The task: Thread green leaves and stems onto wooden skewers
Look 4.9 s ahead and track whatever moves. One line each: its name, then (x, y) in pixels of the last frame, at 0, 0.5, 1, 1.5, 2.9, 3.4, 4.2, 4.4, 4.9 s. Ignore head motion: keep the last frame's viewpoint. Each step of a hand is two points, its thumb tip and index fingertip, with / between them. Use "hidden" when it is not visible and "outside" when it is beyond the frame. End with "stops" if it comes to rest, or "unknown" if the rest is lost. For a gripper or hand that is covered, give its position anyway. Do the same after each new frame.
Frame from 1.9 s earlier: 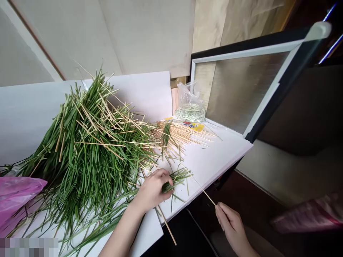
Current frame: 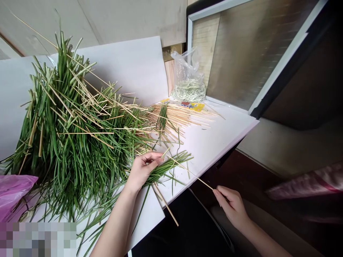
single green chive stem: (160, 159) (160, 158) (160, 158) (161, 159) (165, 167) hidden hidden hidden hidden
left hand: (165, 159)/(165, 156) (165, 159)/(165, 156) (165, 159)/(165, 157) (167, 161)/(165, 158) (168, 167)/(171, 166) (161, 160)/(162, 158) (162, 158)/(163, 155) stops
right hand: (215, 189)/(227, 204) (215, 189)/(227, 204) (215, 189)/(227, 205) (214, 190)/(224, 206) (214, 191)/(221, 208) stops

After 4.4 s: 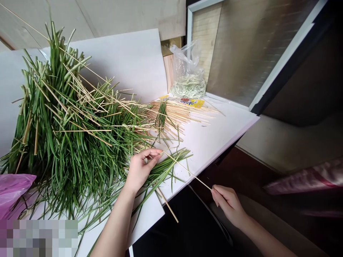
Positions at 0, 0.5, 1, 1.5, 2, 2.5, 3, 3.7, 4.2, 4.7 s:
single green chive stem: (159, 154) (160, 154) (161, 154) (161, 153) (161, 155) (161, 154) (161, 153) (161, 154) (162, 154) (166, 163)
left hand: (162, 156)/(162, 153) (163, 156)/(163, 152) (163, 156)/(164, 152) (163, 155)/(164, 153) (163, 156)/(165, 155) (163, 155)/(164, 153) (163, 155)/(164, 153) (163, 156)/(164, 153) (165, 156)/(164, 154) (169, 161)/(171, 162)

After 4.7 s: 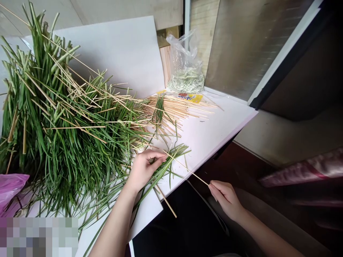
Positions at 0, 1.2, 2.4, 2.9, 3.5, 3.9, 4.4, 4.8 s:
left hand: (166, 158)/(168, 158) (161, 158)/(161, 156) (159, 153)/(161, 148) (160, 152)/(162, 147) (161, 153)/(164, 150) (161, 153)/(163, 149) (161, 153)/(164, 150) (164, 153)/(165, 153)

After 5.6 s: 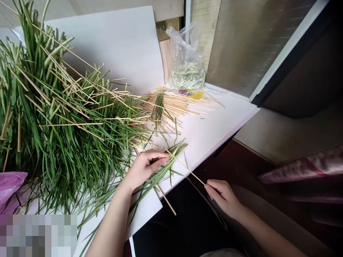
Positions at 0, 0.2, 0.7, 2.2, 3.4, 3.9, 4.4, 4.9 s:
single green chive stem: hidden hidden hidden (163, 150) (163, 151) (163, 152) (165, 152) (171, 158)
left hand: (167, 160)/(171, 158) (166, 156)/(170, 156) (163, 155)/(165, 155) (165, 154)/(167, 147) (165, 154)/(168, 149) (164, 154)/(169, 150) (162, 155)/(170, 151) (165, 160)/(176, 157)
right hand: (206, 184)/(217, 197) (204, 188)/(219, 198) (202, 194)/(219, 200) (203, 189)/(218, 199) stops

